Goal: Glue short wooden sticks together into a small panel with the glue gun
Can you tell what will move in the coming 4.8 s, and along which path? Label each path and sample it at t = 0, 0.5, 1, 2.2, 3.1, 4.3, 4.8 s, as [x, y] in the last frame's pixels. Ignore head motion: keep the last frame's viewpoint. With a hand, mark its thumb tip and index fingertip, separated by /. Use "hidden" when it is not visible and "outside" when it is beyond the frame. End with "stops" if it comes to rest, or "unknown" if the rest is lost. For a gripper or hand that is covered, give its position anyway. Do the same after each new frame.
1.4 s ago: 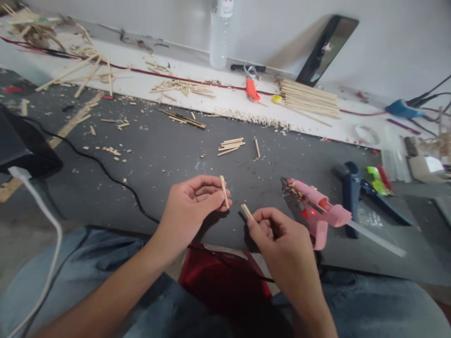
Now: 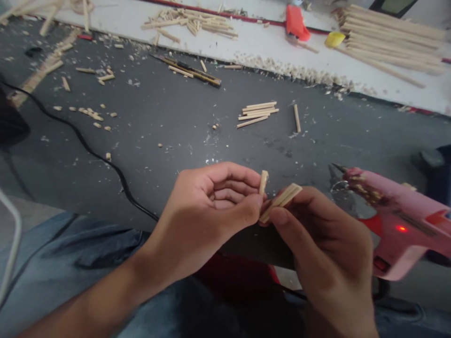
short wooden stick: [262, 188] [267, 194] [266, 199] hidden hidden hidden hidden
small panel of glued wooden sticks: [280, 203] [276, 203] [272, 201] [279, 244] [278, 231] hidden hidden
left hand: [272, 204]/[268, 189] [277, 211]/[282, 193] [268, 206]/[282, 199] [267, 223]/[268, 229] [264, 226]/[261, 232] [264, 227]/[263, 241] [259, 237]/[267, 240]
right hand: [269, 208]/[267, 213] [263, 212]/[263, 214] [259, 212]/[261, 212] [291, 249]/[284, 247] [289, 238]/[277, 232] [291, 230]/[279, 231] [286, 227]/[282, 229]

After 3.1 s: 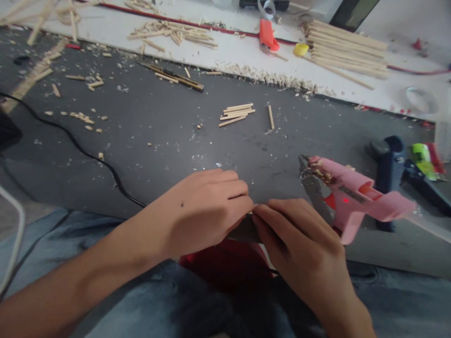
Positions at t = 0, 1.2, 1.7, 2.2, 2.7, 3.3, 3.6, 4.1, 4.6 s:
left hand: [243, 208]/[242, 215] [243, 210]/[243, 222] [239, 218]/[247, 222] [241, 211]/[251, 212] [243, 209]/[247, 224] [241, 210]/[245, 226] [239, 213]/[241, 224] [240, 214]/[237, 230] [244, 212]/[239, 225]
right hand: [264, 218]/[253, 212] [265, 210]/[254, 211] [261, 209]/[257, 210] [260, 210]/[258, 216] [261, 210]/[258, 217] [263, 210]/[256, 215] [262, 213]/[255, 217] [268, 218]/[257, 232] [265, 214]/[253, 223]

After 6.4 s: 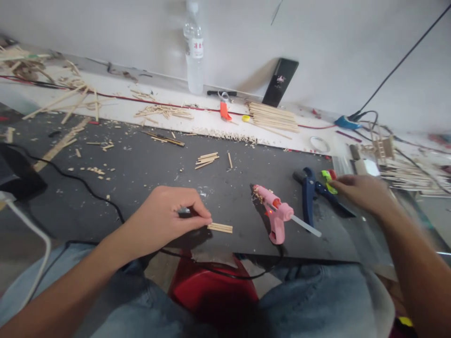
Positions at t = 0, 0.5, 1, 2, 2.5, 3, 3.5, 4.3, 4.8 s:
lime green utility knife: [328, 180] hidden hidden [276, 292] [340, 195] [322, 187] stops
left hand: [212, 218]/[205, 223] [207, 215]/[203, 220] [211, 206]/[203, 210] [182, 176]/[176, 180] [194, 158]/[204, 147] [187, 141]/[205, 142] [175, 139]/[204, 141] [129, 118]/[111, 94] [105, 92]/[107, 90]

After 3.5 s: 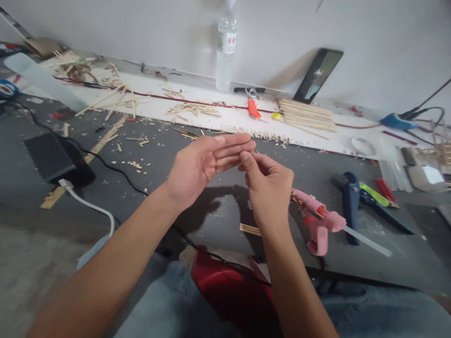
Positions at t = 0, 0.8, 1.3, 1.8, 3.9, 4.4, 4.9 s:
left hand: [226, 136]/[252, 139] [171, 115]/[159, 91] [158, 89]/[161, 87] [223, 146]/[250, 146] unknown
right hand: [243, 150]/[237, 164] [252, 150]/[247, 155] [254, 140]/[249, 151] [216, 136]/[210, 149] outside [102, 213]/[87, 183] [156, 225]/[163, 211]

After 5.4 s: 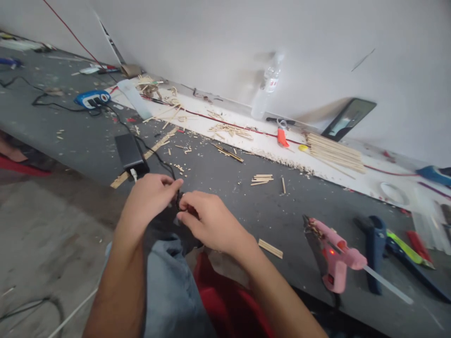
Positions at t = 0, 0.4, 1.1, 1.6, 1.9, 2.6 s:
black power cord: [171, 175] [159, 173] [151, 176] [141, 174] [135, 172] [138, 193]
left hand: [183, 182]/[174, 196] [166, 161]/[166, 168] [160, 158]/[161, 153] [150, 158]/[150, 151] [150, 166]/[151, 161] [145, 179]/[136, 165]
right hand: [182, 213]/[185, 215] [170, 156]/[174, 143] [133, 233]/[133, 226] [160, 183]/[168, 185] [181, 147]/[185, 134] [156, 209]/[153, 204]

